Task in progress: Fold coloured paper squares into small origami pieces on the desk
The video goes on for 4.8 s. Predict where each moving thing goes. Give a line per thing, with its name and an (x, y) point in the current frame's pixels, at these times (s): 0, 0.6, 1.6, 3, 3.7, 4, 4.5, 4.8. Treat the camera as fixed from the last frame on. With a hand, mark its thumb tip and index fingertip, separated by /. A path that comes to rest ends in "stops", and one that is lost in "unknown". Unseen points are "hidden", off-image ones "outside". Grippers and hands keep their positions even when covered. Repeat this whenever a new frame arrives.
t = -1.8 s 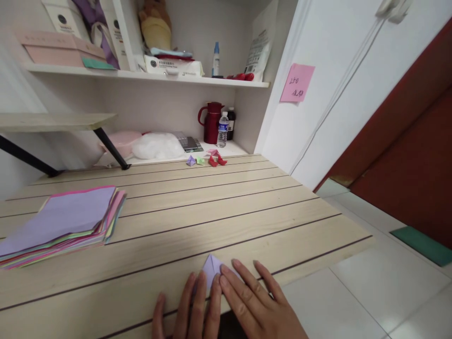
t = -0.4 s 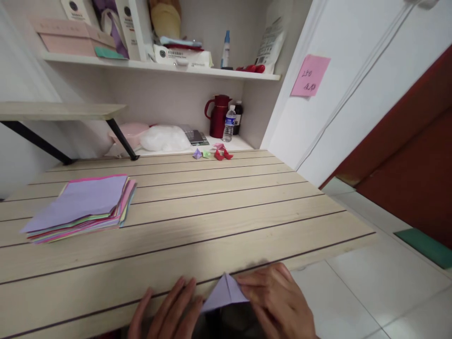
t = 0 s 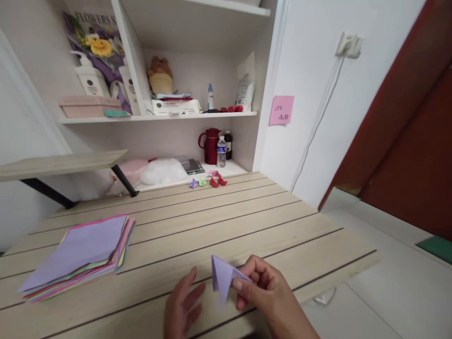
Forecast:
folded lavender origami paper: (225, 276) (221, 285) (220, 300) (226, 282) (222, 280) (223, 277) (223, 298) (226, 305)
right hand: (232, 278)/(243, 286) (227, 297)/(237, 305) (219, 280)/(211, 271) (230, 284)/(237, 283) (229, 291)/(229, 292) (230, 289)/(229, 290) (239, 300)/(229, 292) (244, 301)/(232, 298)

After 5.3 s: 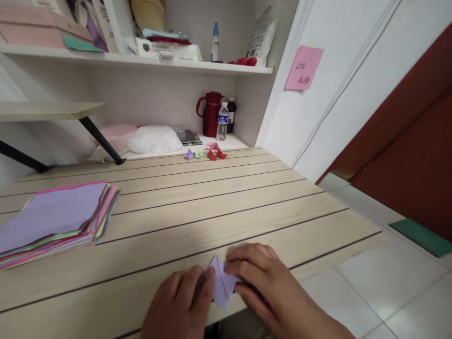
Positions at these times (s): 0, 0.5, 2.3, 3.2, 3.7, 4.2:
folded lavender origami paper: (221, 281) (217, 285) (213, 278) (212, 279) (205, 282) (207, 280)
left hand: (191, 294)/(213, 271) (200, 312)/(212, 278) unknown
right hand: (240, 284)/(223, 275) (231, 286)/(222, 277) (223, 299)/(210, 261) (224, 336)/(214, 259) outside/(203, 281) (217, 338)/(203, 278)

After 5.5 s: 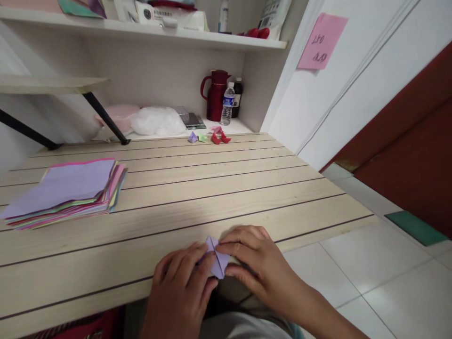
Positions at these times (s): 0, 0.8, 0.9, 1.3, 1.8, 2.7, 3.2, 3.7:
left hand: (207, 273)/(217, 256) (205, 265)/(213, 257) (204, 265)/(212, 258) (202, 259)/(201, 262) (202, 259)/(202, 262) (202, 250)/(198, 257) (196, 250)/(196, 252) (195, 248)/(198, 252)
right hand: (224, 271)/(216, 254) (225, 259)/(222, 259) (227, 255)/(224, 258) (222, 249)/(219, 245) (224, 247)/(223, 251) (216, 239)/(219, 245) (217, 238)/(220, 242) (215, 238)/(223, 247)

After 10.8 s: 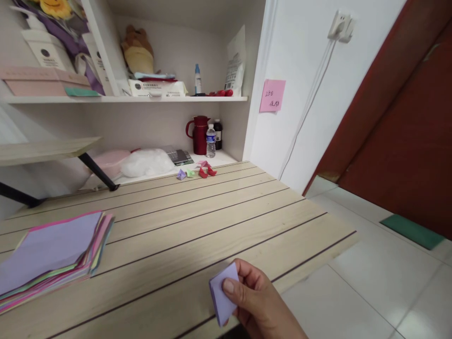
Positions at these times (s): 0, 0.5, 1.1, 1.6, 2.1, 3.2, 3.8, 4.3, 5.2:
folded lavender origami paper: (225, 293) (226, 292) (217, 308) (214, 310) (219, 324) (215, 307) (215, 307) (214, 305) (212, 308)
right hand: (227, 286)/(225, 288) (231, 284)/(237, 285) (246, 305)/(239, 280) (237, 328)/(213, 306) (236, 330)/(222, 319) (227, 302)/(229, 311) (223, 300)/(231, 310) (224, 295)/(224, 303) (218, 295)/(228, 308)

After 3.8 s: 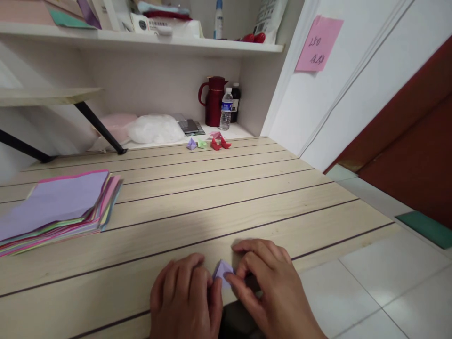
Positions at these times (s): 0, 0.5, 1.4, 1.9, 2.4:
left hand: (213, 276)/(210, 285) (214, 273)/(208, 279) (209, 285)/(212, 287) unknown
right hand: (233, 269)/(242, 280) (235, 265)/(234, 272) (229, 264)/(238, 277) (233, 288)/(230, 275) (237, 275)/(235, 283)

